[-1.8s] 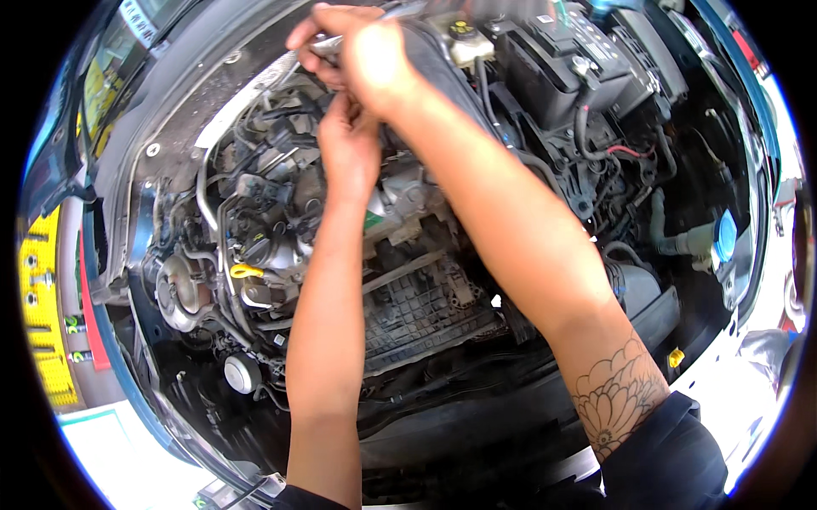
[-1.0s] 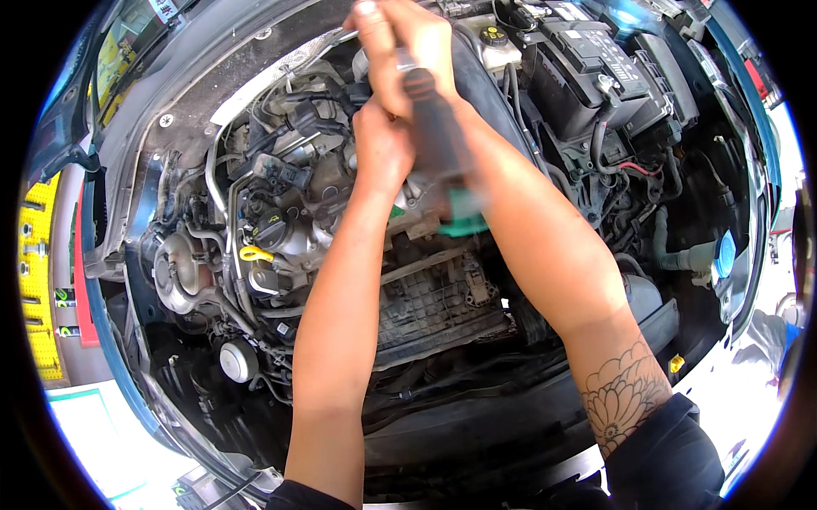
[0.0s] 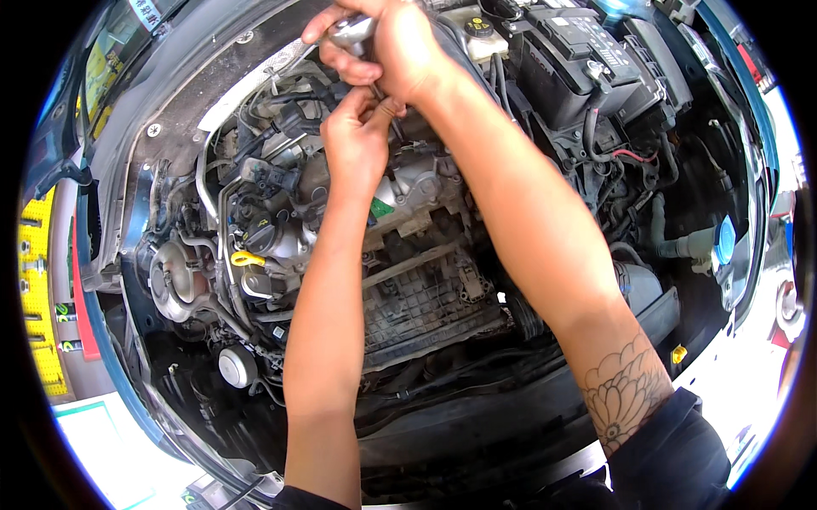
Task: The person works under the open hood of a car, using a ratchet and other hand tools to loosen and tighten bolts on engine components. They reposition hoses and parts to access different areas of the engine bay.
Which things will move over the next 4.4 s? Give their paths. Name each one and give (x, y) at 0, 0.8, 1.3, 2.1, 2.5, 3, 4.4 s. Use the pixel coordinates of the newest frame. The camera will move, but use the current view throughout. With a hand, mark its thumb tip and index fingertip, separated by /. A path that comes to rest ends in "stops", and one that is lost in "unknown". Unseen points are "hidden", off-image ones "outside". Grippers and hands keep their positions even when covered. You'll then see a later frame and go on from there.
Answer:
ratchet wrench with extension bar: (354, 33) (431, 45) (447, 49) (473, 56) (384, 78) (392, 73) outside
left hand: (396, 94)/(393, 92) (380, 105)/(377, 97) (385, 94)/(374, 81) (376, 105)/(371, 104) (398, 100)/(398, 95) (405, 98)/(402, 92) (421, 90)/(414, 91)
right hand: (325, 3)/(305, 41) (316, 2)/(299, 34) outside/(293, 28) outside/(316, 18) outside/(319, 23) outside/(334, 5) (469, 98)/(441, 75)

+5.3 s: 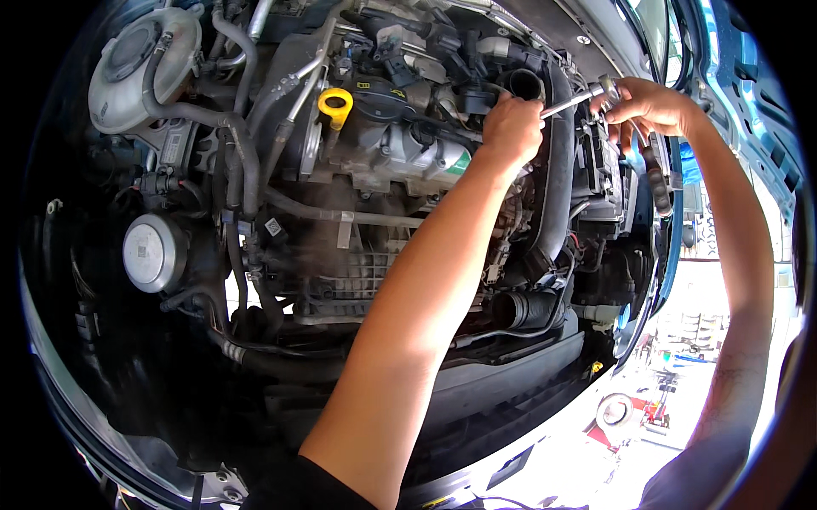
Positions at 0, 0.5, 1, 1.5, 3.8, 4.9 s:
ratchet wrench with extension bar: (613, 97) (604, 84) (608, 89) (610, 91) (615, 73) (597, 72)
left hand: (541, 121)/(535, 119) (537, 119)/(530, 118) (567, 128)/(557, 111) (566, 127)/(552, 109) (567, 106)/(565, 104) (552, 104)/(544, 98)
right hand: (607, 115)/(600, 111) (605, 96)/(595, 84) (608, 93)/(607, 87) (613, 118)/(621, 114) unknown

